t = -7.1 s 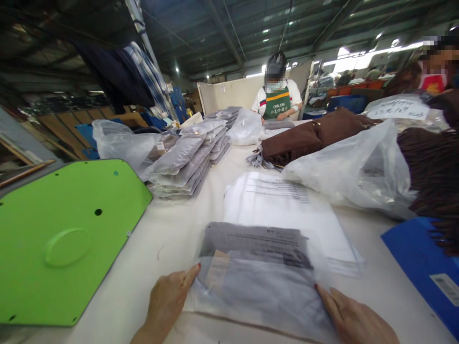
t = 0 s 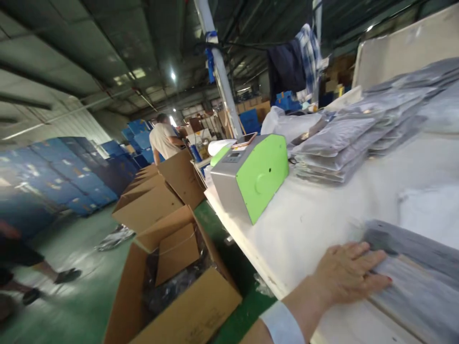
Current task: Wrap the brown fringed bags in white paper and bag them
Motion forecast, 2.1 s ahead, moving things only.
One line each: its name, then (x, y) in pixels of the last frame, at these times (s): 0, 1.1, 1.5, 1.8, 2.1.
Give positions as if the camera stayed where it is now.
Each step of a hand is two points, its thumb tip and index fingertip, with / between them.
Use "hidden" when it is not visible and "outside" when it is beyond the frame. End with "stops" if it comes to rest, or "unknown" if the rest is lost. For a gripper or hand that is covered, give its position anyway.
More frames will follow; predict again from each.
fringed bag packed in translucent plastic: (416, 277) hidden hidden outside outside

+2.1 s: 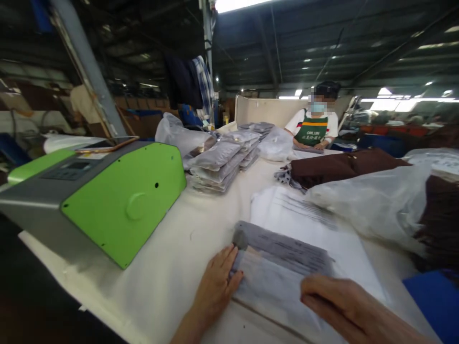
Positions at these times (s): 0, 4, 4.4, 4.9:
fringed bag packed in translucent plastic: (281, 277) (224, 148) stops

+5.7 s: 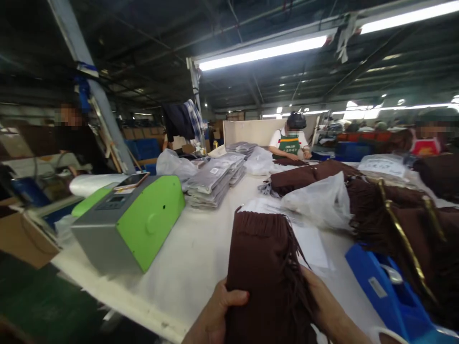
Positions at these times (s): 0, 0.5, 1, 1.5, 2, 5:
brown fringed bag: (264, 277) (241, 297) (236, 266) (260, 302) (274, 270) (268, 295)
left hand: (249, 303)/(254, 274) (225, 291)/(229, 293) (233, 264)/(234, 255) (235, 297)/(240, 279) (230, 250)/(236, 249) (287, 342)/(295, 324)
right hand: (286, 264)/(273, 262) (290, 290)/(288, 286) (292, 270)/(283, 251) (281, 291)/(280, 286) (316, 266)/(311, 272) unknown

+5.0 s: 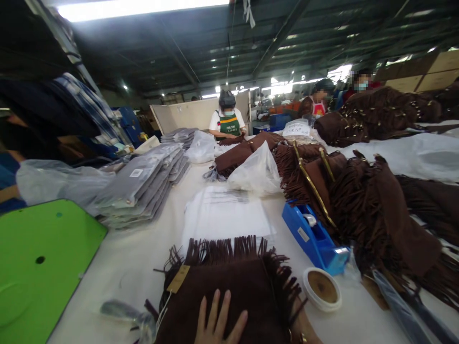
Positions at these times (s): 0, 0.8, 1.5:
left hand: (242, 334)/(246, 312) (174, 283)/(173, 283) (211, 331)/(205, 295)

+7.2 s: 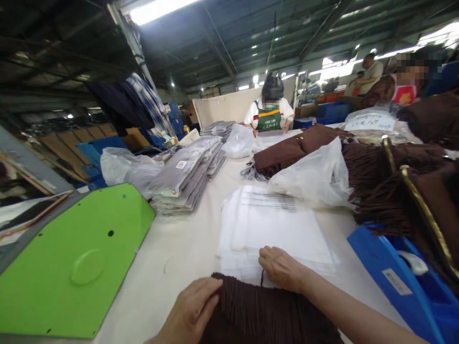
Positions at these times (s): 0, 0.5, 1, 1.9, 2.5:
brown fringed bag: (265, 315) (265, 303) stops
left hand: (216, 299)/(225, 287) (246, 248)/(250, 237) (248, 239)/(246, 240) (261, 248)/(258, 234) (263, 243)/(252, 251)
right hand: (269, 266)/(264, 270) (281, 259)/(277, 257) (278, 239)/(280, 242) (272, 241)/(274, 245) (275, 240)/(279, 249)

